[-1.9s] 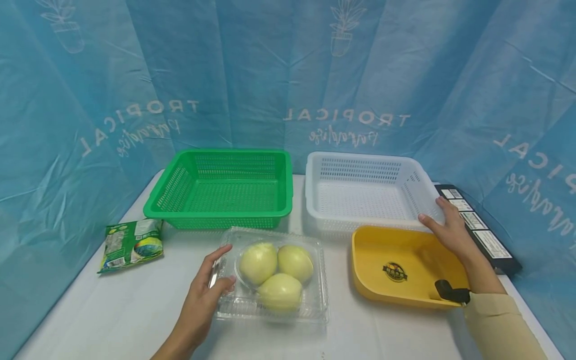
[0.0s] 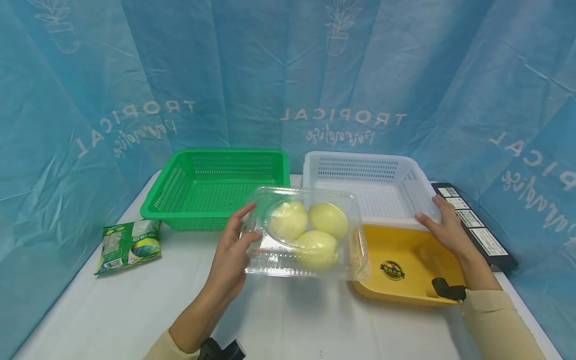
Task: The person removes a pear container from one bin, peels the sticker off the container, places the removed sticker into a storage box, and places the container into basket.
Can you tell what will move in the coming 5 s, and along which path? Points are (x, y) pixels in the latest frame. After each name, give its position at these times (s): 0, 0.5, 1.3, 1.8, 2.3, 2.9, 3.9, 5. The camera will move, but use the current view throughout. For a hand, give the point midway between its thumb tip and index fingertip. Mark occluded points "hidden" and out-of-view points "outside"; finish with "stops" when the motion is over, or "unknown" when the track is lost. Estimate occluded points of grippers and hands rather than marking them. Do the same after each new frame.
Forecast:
clear plastic container of pears: (308, 232) (321, 210) (339, 188) (347, 180) (352, 177) (356, 178) (361, 193) (361, 195)
left hand: (252, 217) (267, 195) (289, 170) (301, 162) (311, 158) (319, 157) (330, 169) (331, 177)

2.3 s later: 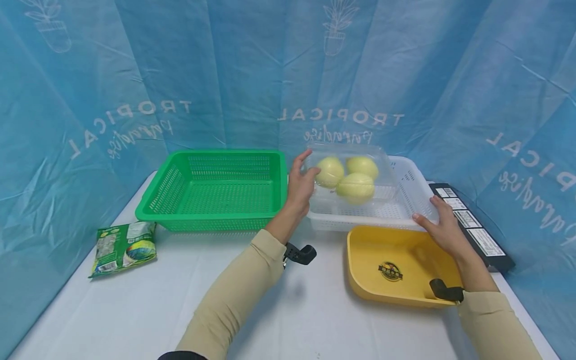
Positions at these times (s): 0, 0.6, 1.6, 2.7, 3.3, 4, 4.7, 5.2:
clear plastic container of pears: (350, 178) (353, 179) (359, 193) stops
left hand: (308, 159) (317, 158) (327, 170) (329, 177) (328, 183) stops

